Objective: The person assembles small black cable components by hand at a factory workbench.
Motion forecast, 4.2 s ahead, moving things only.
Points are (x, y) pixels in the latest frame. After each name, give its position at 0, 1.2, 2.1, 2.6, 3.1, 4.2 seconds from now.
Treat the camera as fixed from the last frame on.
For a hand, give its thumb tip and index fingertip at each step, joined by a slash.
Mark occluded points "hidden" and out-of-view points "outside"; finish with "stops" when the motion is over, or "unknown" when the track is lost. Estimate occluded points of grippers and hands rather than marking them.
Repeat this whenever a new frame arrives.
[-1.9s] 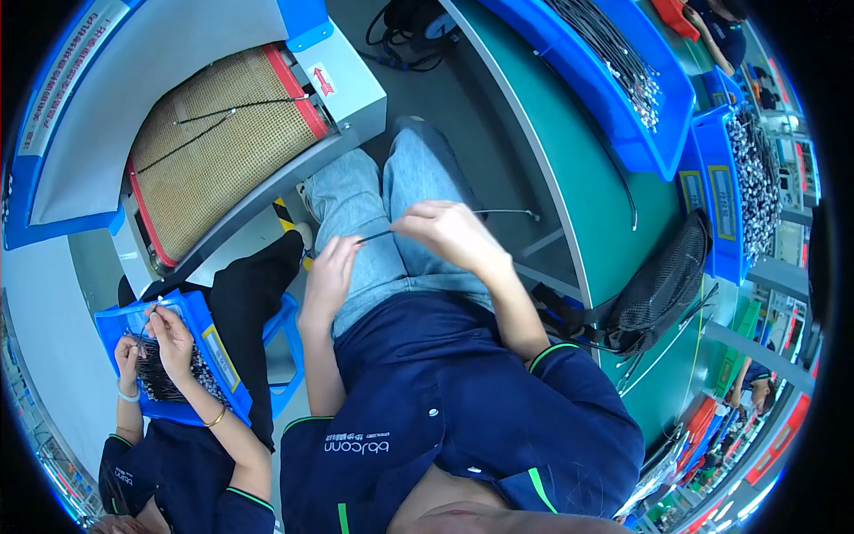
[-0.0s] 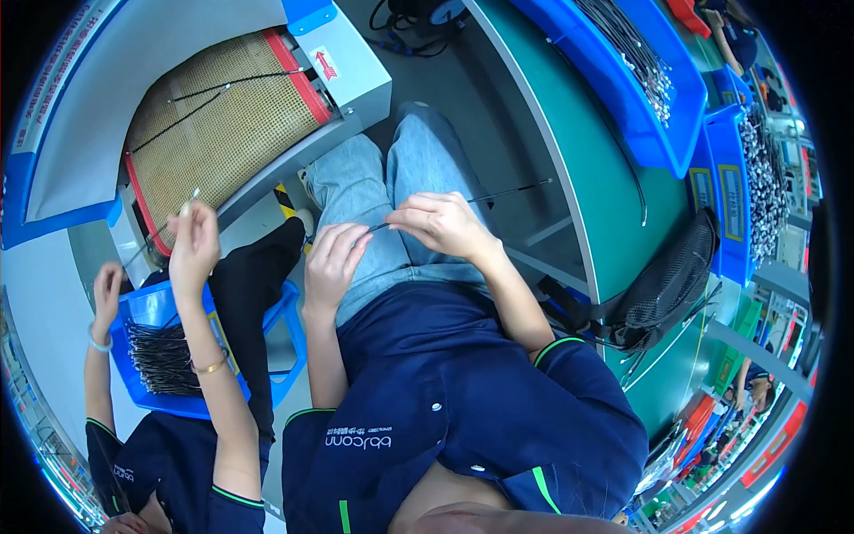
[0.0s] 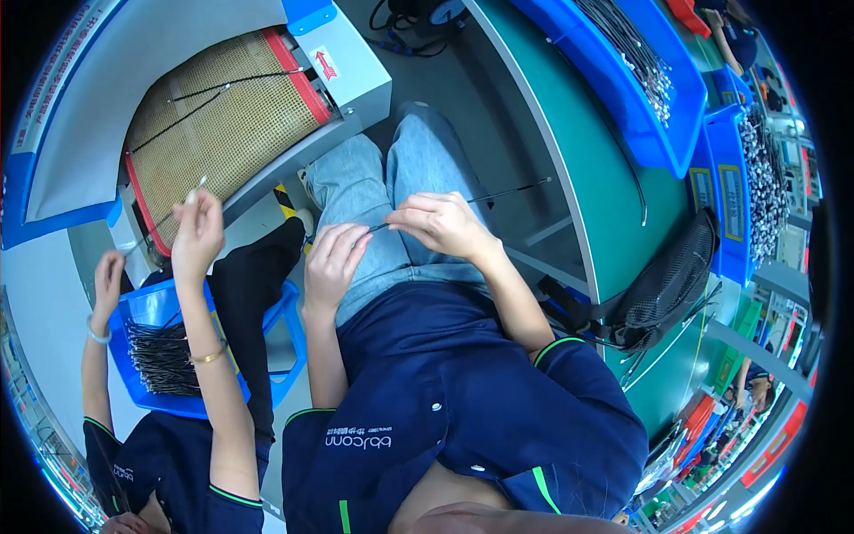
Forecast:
black cable with white connectors: (434, 208) (430, 209) (420, 204) (389, 199) (378, 198) (375, 205)
left hand: (368, 236)/(362, 225) (364, 235)/(363, 225) (380, 216)/(376, 198) (343, 214)/(345, 203) (316, 217)/(319, 207) (315, 219)/(318, 209)
right hand: (396, 227)/(394, 219) (403, 227)/(395, 218) (402, 211)/(401, 201) (434, 196)/(435, 188) (452, 189)/(453, 182) (456, 201)/(458, 195)

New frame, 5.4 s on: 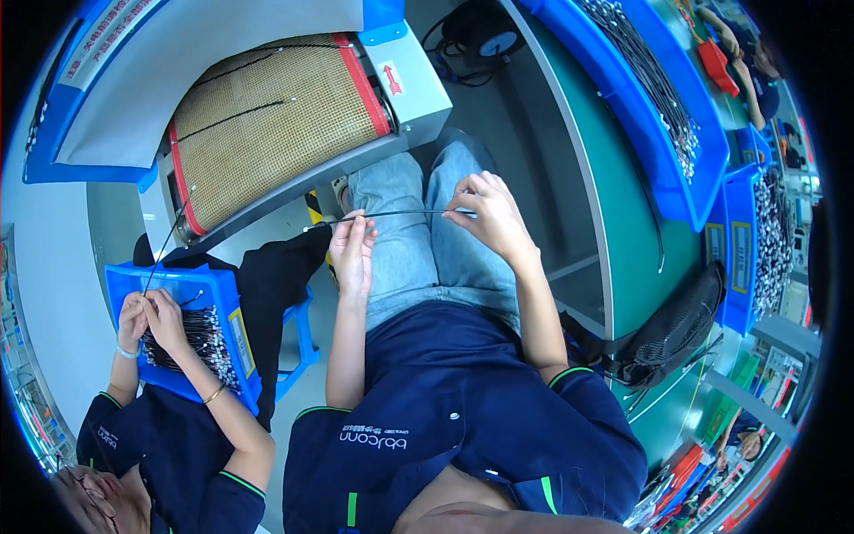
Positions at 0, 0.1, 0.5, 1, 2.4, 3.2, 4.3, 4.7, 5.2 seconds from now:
black cable with white connectors: (391, 212) (387, 206) (311, 142) (292, 117) (352, 89) stops
black cable with white connectors: (649, 195) (649, 195) (649, 195) (649, 195) (520, 249) (469, 239) stops
left hand: (356, 218)/(359, 209) (359, 216)/(356, 200) (426, 237)/(423, 244) (432, 242)/(425, 254) (387, 234)/(387, 217) (400, 252)/(398, 244) (399, 252)/(399, 247) (398, 255)/(397, 251) (406, 255)/(402, 250)
right hand: (449, 217)/(455, 210) (444, 210)/(451, 204) (376, 149)/(382, 141) (346, 125)/(353, 118) (498, 241)/(504, 237) (449, 245)/(448, 237) (449, 247)/(446, 238) (448, 248)/(445, 240) (427, 256)/(423, 247)

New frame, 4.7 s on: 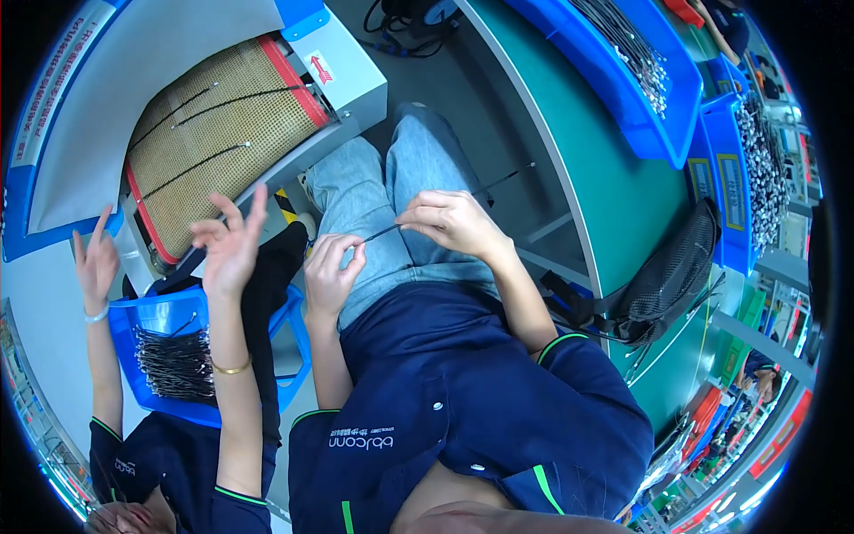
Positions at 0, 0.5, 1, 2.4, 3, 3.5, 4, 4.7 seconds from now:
black cable with white connectors: (430, 214) (428, 217) (418, 224) (395, 209) (365, 206) (362, 210) (363, 214) (365, 207)
left hand: (360, 244)/(357, 241) (368, 243)/(361, 238) (362, 245)/(361, 239) (375, 217)/(370, 200) (322, 224)/(323, 214) (315, 228)/(316, 217) unknown
right hand: (408, 228)/(403, 220) (387, 241)/(380, 232) (390, 240)/(388, 230) (402, 213)/(404, 204) (436, 193)/(438, 185) (439, 194)/(439, 190) (438, 203)/(438, 198) (440, 200)/(443, 178)

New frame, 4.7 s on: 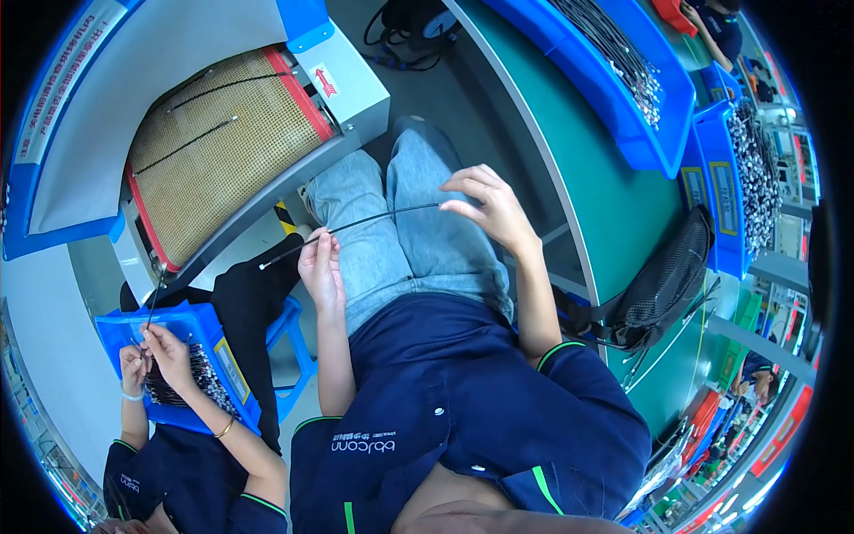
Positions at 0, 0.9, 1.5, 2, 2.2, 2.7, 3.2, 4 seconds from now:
black cable with white connectors: (367, 219) (241, 177) (219, 136) (234, 116) stops
bundle of black cables: hidden hidden hidden hidden (592, 17) (594, 24) (590, 25) outside
left hand: (322, 235)/(322, 225) (380, 222)/(380, 217) (396, 225)/(394, 225) (387, 223)/(385, 227) (388, 220)/(386, 225) (385, 224)/(384, 229) (385, 221)/(384, 225) (384, 215)/(381, 220)
right hand: (441, 212)/(443, 191) (338, 158)/(340, 151) (303, 128)/(305, 121) outside (570, 4)/outside (584, 23)/(606, 18) (580, 25)/(591, 28) outside/(654, 2)

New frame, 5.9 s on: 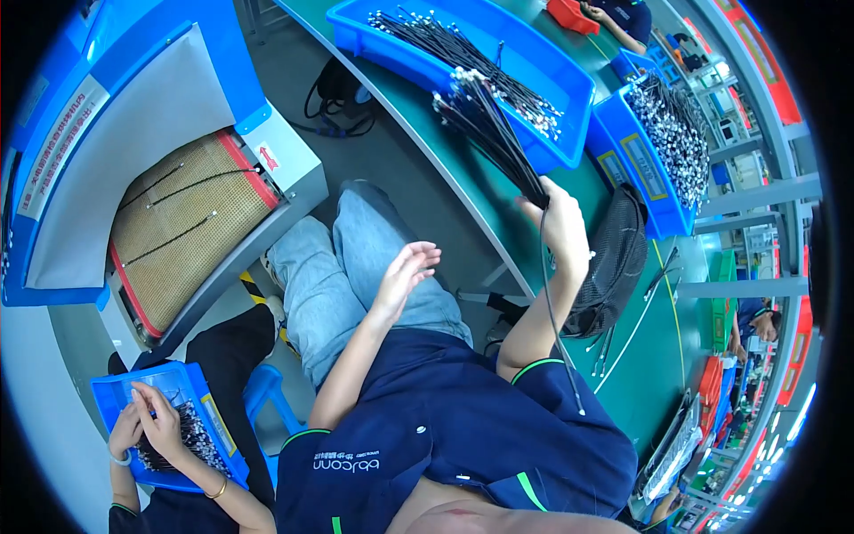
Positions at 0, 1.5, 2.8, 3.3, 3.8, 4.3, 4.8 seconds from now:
bundle of black cables: (520, 171) (499, 169) (488, 167) stops
black cable with white connectors: (548, 300) (341, 299) (380, 274) (376, 272) (371, 274) (368, 278) (339, 273)
left hand: (426, 249)/(434, 236) (349, 287)/(369, 296) (331, 307)/(325, 299) (328, 308)/(319, 298) (323, 307)/(318, 301) (323, 308)/(320, 304) (297, 305)/(292, 300)
right hand: (514, 194)/(531, 187) (503, 194)/(526, 154) (367, 287)/(344, 284) (363, 282)/(345, 280) (362, 285)/(342, 283) (356, 290)/(341, 286) (385, 264)/(376, 256)

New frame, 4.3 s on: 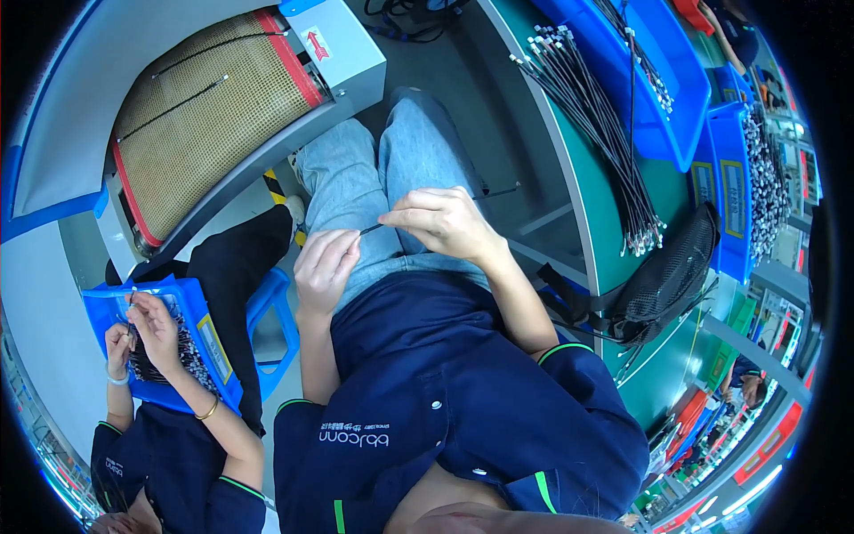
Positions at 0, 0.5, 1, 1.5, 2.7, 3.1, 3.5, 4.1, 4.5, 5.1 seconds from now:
black cable with white connectors: (416, 212) (381, 198) (373, 192) (355, 203) (370, 195) (364, 200) (362, 204) (351, 200) (332, 188) (230, 103)
left hand: (353, 237)/(351, 232) (322, 226)/(317, 221) (362, 219)/(358, 205) (351, 205)/(354, 195) (333, 209)/(337, 199) (336, 209)/(339, 199) unknown
right hand: (399, 224)/(383, 218) (438, 199)/(430, 187) (421, 197)/(416, 185) (415, 201)/(411, 188) (444, 190)/(446, 183) (449, 194)/(450, 189) (448, 197)/(447, 190) (425, 194)/(433, 176) (388, 181)/(396, 174) (285, 95)/(290, 89)

